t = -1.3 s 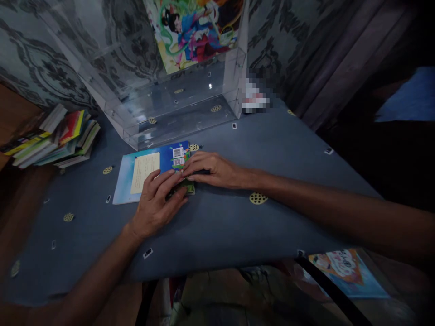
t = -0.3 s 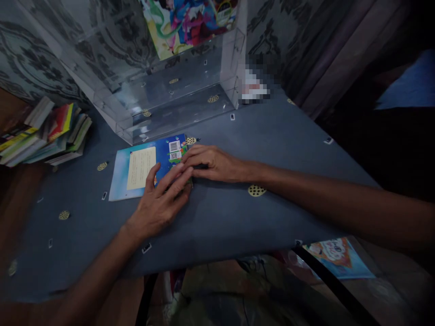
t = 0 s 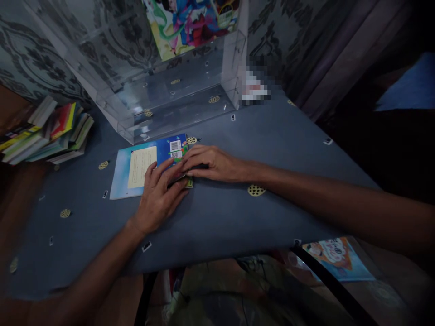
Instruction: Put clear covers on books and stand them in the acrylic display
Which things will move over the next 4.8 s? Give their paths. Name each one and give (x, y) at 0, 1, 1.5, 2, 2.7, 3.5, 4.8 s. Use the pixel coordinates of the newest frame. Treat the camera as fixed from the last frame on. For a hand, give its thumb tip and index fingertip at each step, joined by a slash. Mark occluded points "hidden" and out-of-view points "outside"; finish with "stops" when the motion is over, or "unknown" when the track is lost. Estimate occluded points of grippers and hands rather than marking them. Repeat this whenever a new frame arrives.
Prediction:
left hand: (185, 187)/(189, 182) (181, 186)/(189, 184) (177, 180)/(180, 183) (176, 174)/(180, 172) (181, 186)/(186, 181) (180, 181)/(182, 182) (176, 177)/(180, 177)

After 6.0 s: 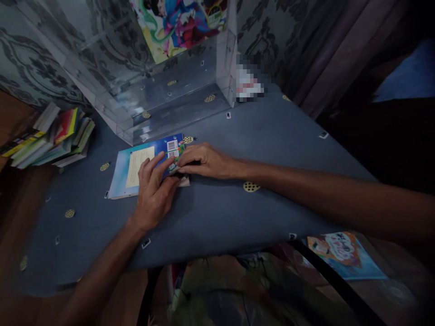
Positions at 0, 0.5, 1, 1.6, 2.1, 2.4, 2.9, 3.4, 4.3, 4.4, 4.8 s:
left hand: (177, 180)/(181, 181) (175, 177)/(177, 180) (175, 179)/(178, 180) (175, 175)/(174, 171) (183, 189)/(184, 183) (174, 188)/(183, 181) (176, 182)/(177, 183) (179, 185)/(179, 184) (172, 179)/(171, 186) (170, 176)/(171, 181) (171, 177)/(172, 185)

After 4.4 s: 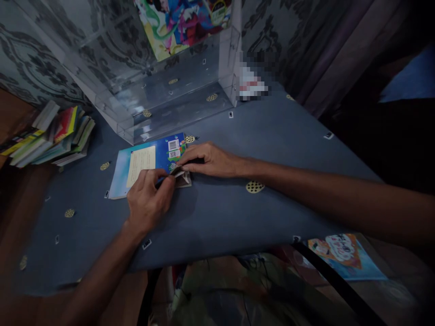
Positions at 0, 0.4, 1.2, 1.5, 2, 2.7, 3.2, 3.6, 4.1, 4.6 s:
blue children's book with a carp on the cover: (150, 166) (151, 166) (151, 166) (151, 166) (148, 166) (144, 166) (148, 169) (148, 168) (146, 198) (151, 247)
left hand: (171, 176)/(172, 181) (172, 177)/(173, 185) (177, 183)/(187, 178) (179, 183)/(184, 183) (179, 188)/(183, 180) (180, 193)/(187, 185) (122, 156)/(124, 151) (124, 161)/(127, 149) (114, 191)/(115, 182) (99, 278)/(110, 248)
right hand: (182, 167)/(175, 169) (180, 173)/(175, 174) (180, 170)/(177, 173) (179, 171)/(177, 173) (191, 185)/(180, 187) (195, 189)/(183, 190) (182, 185)/(176, 188) (189, 191)/(179, 190) (192, 192)/(183, 187) (198, 193)/(182, 189)

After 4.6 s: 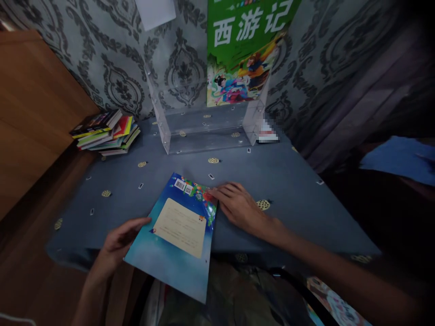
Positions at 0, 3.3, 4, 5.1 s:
blue children's book with a carp on the cover: (179, 229) (212, 149) outside (244, 6)
left hand: (145, 238)/(150, 221) (197, 160)/(197, 151) (211, 58)/(214, 45) (217, 54)/(218, 44)
right hand: (219, 200)/(206, 195) (238, 167)/(229, 161) unknown

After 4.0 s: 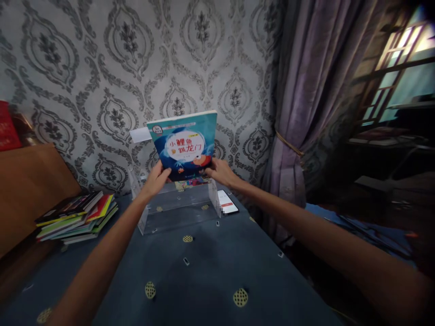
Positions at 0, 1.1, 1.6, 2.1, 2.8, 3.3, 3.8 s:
blue children's book with a carp on the cover: (184, 147) (186, 147) (188, 150) (189, 153) (189, 149) (187, 151) (189, 161)

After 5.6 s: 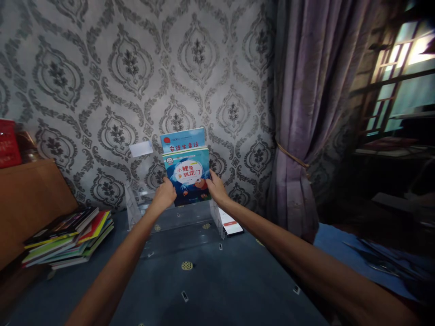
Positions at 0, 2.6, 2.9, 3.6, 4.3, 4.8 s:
left hand: (172, 187)/(169, 183) (172, 173)/(171, 163) unknown

